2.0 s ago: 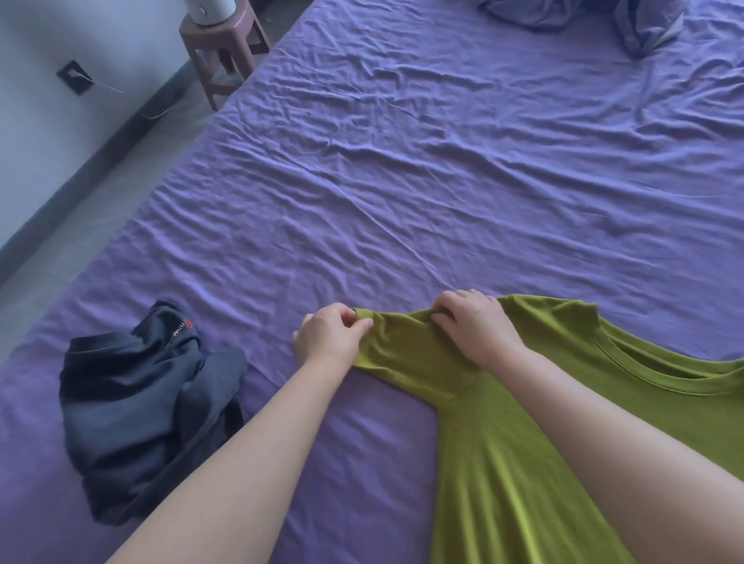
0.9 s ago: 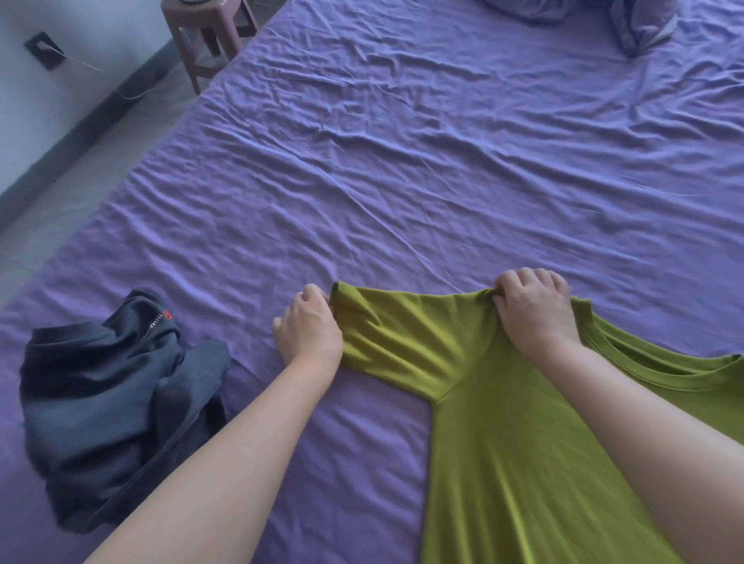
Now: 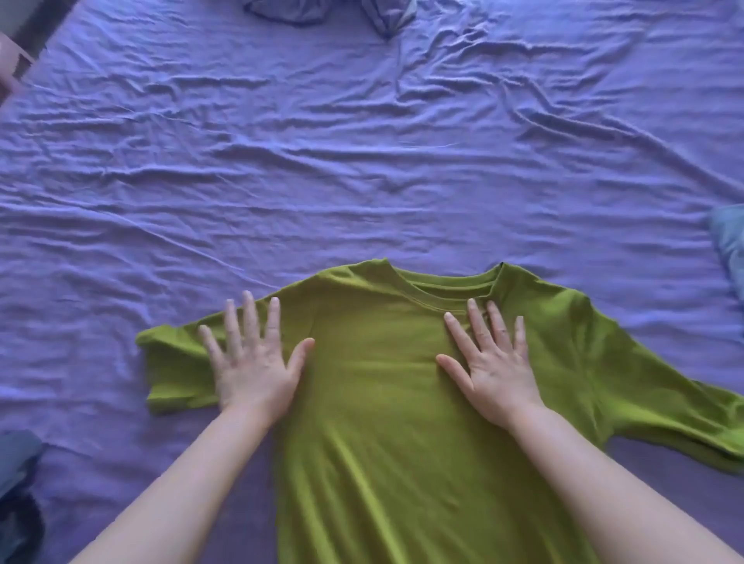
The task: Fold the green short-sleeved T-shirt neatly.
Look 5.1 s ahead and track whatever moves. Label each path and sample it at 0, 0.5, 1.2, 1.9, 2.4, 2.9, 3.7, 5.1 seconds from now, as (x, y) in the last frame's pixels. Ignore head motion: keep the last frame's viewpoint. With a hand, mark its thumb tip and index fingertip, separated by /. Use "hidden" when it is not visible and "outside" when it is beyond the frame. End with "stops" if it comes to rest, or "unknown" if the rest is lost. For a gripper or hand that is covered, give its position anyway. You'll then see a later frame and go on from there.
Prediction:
green short-sleeved T-shirt: (436, 454) (431, 445) (465, 439) (466, 448) (464, 459) (457, 431) (442, 410) (456, 544)
left hand: (309, 337)/(272, 297) (597, 413)/(593, 362) (655, 440)/(661, 396) (656, 412)/(643, 402) (656, 396)/(628, 399) (615, 342)/(635, 326) (594, 317)/(588, 281) outside
right hand: (442, 354)/(452, 308) (625, 387)/(619, 367) (726, 475)/outside (740, 427)/outside outside (725, 412)/(700, 384) (648, 388)/(635, 365) outside

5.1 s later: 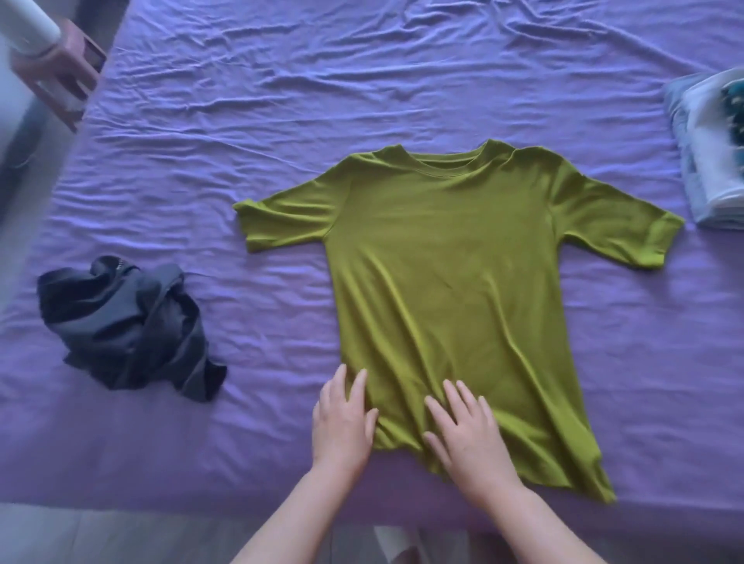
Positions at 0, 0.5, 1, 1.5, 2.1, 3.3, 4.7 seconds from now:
green short-sleeved T-shirt: (453, 302) (443, 312) (439, 312) (441, 305) (443, 318) (449, 289) (433, 244)
left hand: (377, 405)/(361, 365) (321, 395)/(315, 370) (293, 425)/(287, 420) (406, 468)/(406, 456) (483, 455)/(486, 435) (537, 307)/(552, 270) (494, 169)/(486, 177)
right hand: (433, 459)/(439, 420) (404, 447)/(405, 433) (409, 492)/(388, 466) (477, 485)/(471, 470) (565, 478)/(565, 422) (581, 299)/(579, 268) (515, 280)/(521, 249)

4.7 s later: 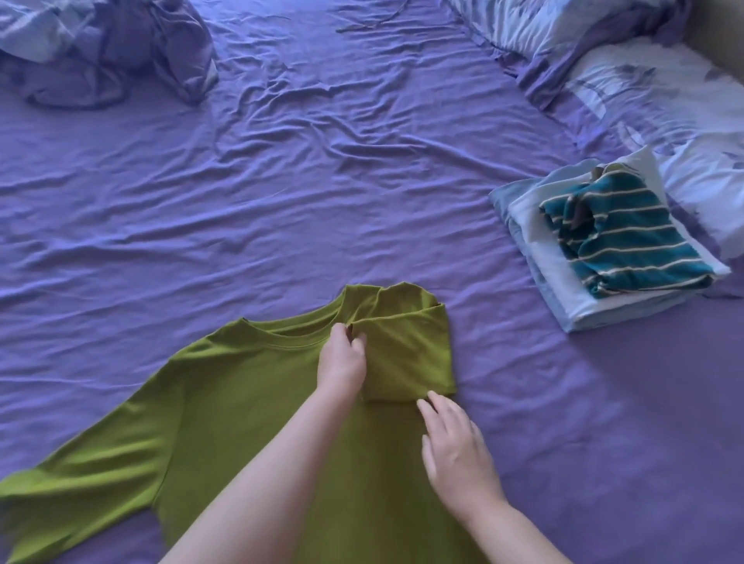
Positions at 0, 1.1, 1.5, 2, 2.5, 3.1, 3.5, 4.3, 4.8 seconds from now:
green short-sleeved T-shirt: (314, 465) (328, 490) (322, 479) (289, 482) (283, 502) (335, 464) (336, 459) (334, 473) (340, 468)
left hand: (361, 331)/(356, 337) (299, 420)/(267, 376) (124, 495)/(94, 473) (39, 484)/(7, 488) (55, 417)/(150, 422) (227, 425)/(210, 385) (244, 430)/(216, 382) (192, 487)/(173, 433) (256, 435)/(216, 392)
right hand: (426, 469)/(420, 421) (338, 439)/(333, 395) (204, 498)/(203, 447) (117, 510)/(126, 460) (113, 449)/(143, 407) (275, 383)/(284, 345) (303, 397)/(301, 367) (276, 452)/(272, 406) (288, 458)/(279, 405)

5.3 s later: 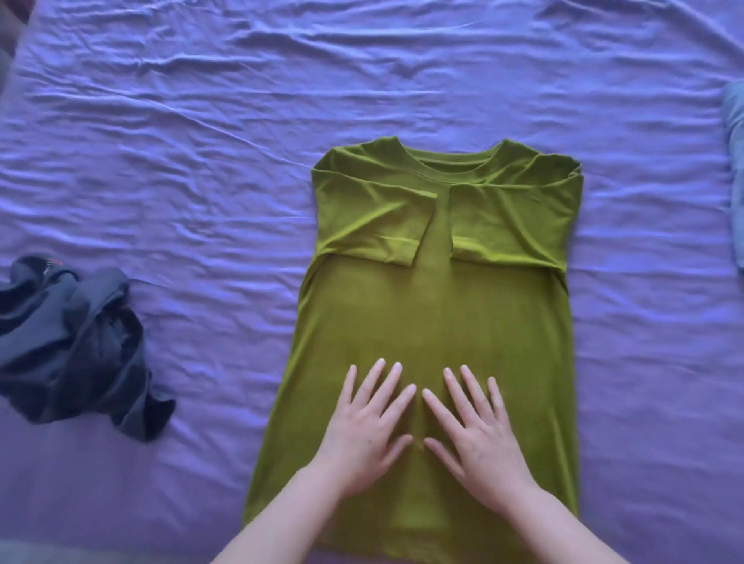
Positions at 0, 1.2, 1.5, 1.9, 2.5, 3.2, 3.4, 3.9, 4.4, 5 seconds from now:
green short-sleeved T-shirt: (430, 331) (432, 315) (444, 283) (444, 260) (440, 239) (445, 230) (437, 229) (432, 238) (444, 230) (441, 230)
left hand: (411, 440)/(409, 391) (388, 384)/(384, 367) (378, 256)/(385, 249) (375, 175)/(380, 176) (370, 151)/(362, 135) (352, 147)/(358, 120) (476, 200)/(496, 179) (508, 221)/(504, 184) (338, 176)/(314, 159) (313, 179)/(299, 170)
right hand: (427, 437)/(427, 393) (450, 381)/(459, 375) (502, 275)/(513, 274) (507, 182)/(504, 179) (481, 142)/(487, 131) (558, 151)/(569, 141) (543, 186)/(562, 163) (529, 200)/(535, 176) (373, 207)/(374, 190) (339, 218)/(343, 189)

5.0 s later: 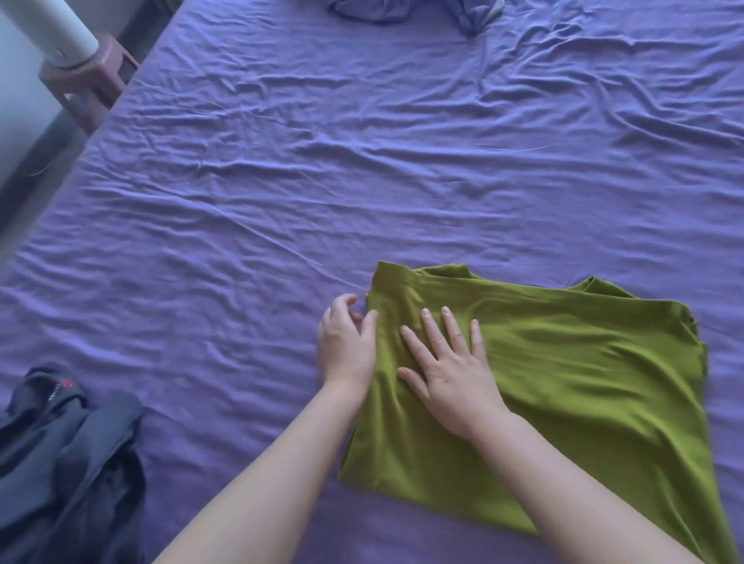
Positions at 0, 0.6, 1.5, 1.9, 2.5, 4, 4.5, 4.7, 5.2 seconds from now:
green short-sleeved T-shirt: (535, 407) (539, 414) (539, 414) (551, 421) (510, 421) (471, 410) hidden hidden hidden
left hand: (371, 312)/(355, 299) (473, 512)/(474, 450) outside/(654, 546) outside (542, 493)/(532, 482) (414, 331)/(396, 354) (734, 280)/(698, 303) outside outside
right hand: (399, 366)/(403, 323) (591, 507)/(577, 489) (738, 540)/(734, 491) (687, 350)/(701, 314) (559, 280)/(560, 257) (506, 359)/(513, 360) outside outside outside

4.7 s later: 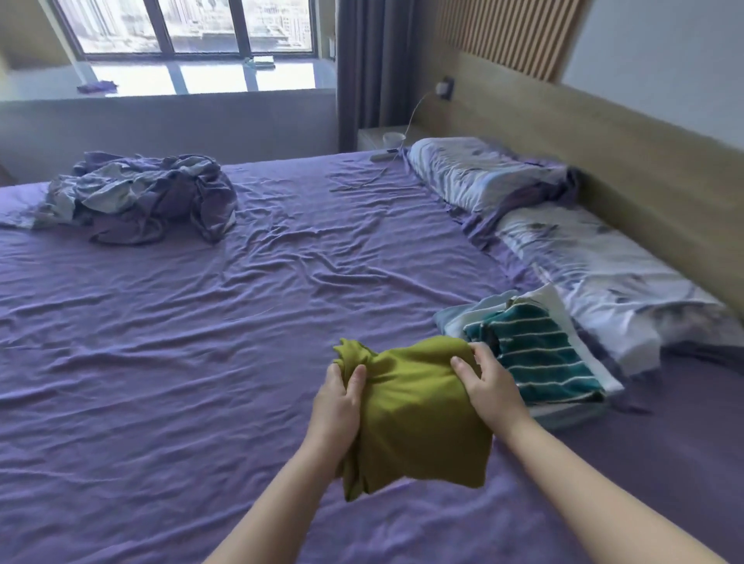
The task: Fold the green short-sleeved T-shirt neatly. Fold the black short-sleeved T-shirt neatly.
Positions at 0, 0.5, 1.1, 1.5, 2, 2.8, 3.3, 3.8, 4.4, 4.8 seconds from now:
green short-sleeved T-shirt: (415, 413) (628, 296) (592, 323) (602, 323) (613, 362) stops
black short-sleeved T-shirt: outside outside outside outside outside outside outside outside outside (345, 450)
left hand: (360, 363)/(357, 379) (519, 283)/(519, 283) (514, 343)/(475, 321) (511, 369)/(477, 342) (456, 527)/(425, 526) outside outside outside unknown
right hand: (451, 358)/(451, 356) (592, 272)/(589, 268) (564, 343)/(568, 324) (574, 364)/(572, 340) (496, 545)/(485, 501) outside outside outside unknown

